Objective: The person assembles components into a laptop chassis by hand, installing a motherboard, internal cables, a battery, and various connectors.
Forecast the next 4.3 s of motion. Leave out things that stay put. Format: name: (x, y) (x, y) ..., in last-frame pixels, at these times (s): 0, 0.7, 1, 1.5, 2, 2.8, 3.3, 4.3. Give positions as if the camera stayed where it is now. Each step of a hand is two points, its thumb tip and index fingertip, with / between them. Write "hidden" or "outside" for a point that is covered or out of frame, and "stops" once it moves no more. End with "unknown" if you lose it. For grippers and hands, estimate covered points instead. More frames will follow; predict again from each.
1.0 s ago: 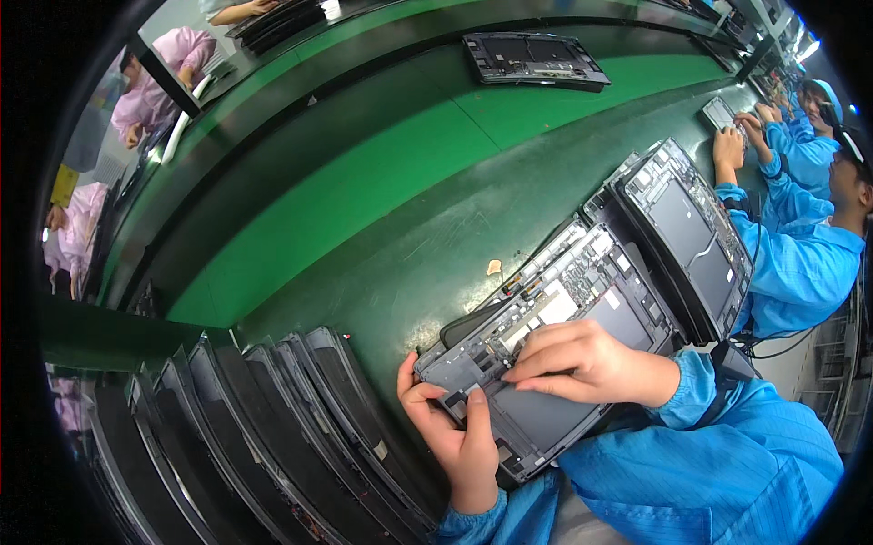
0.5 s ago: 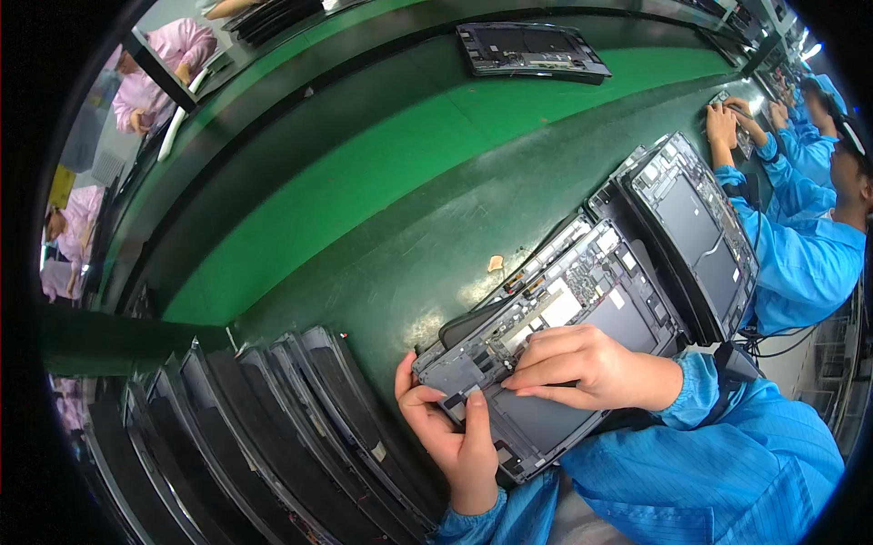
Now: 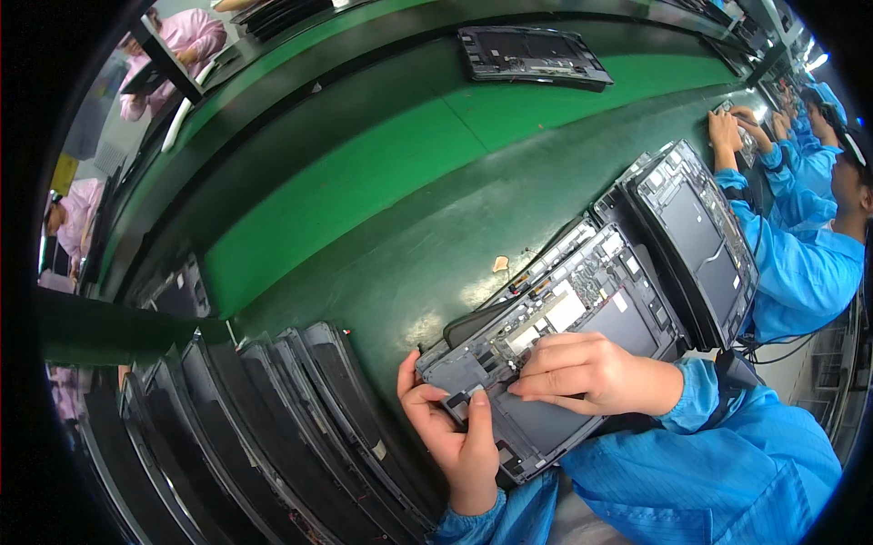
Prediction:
thin black internal cable: (511, 388) (561, 353) (557, 348) (556, 351) (552, 351) (502, 396) (523, 402) (510, 395)
left hand: (479, 396)/(444, 392) (480, 387)/(424, 353) (468, 382)/(435, 339) (460, 388)/(432, 340) (458, 392)/(431, 343) (463, 389)/(440, 342) stops
right hand: (530, 402)/(519, 390) (559, 424)/(535, 424) (505, 456)/(502, 445) (500, 445)/(500, 418) (503, 440)/(511, 422) (518, 410)/(513, 393) (510, 421)/(516, 411) (502, 406)/(505, 396)

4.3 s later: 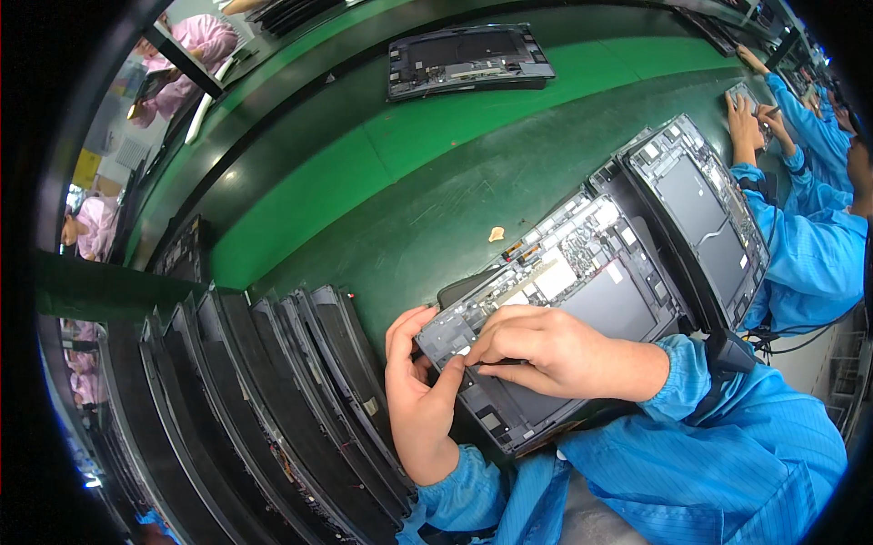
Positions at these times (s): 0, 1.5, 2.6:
thin black internal cable: (499, 362) (504, 370) (560, 321)
right hand: (491, 373)/(492, 362) (496, 376)/(492, 365) (545, 436)/(542, 427)

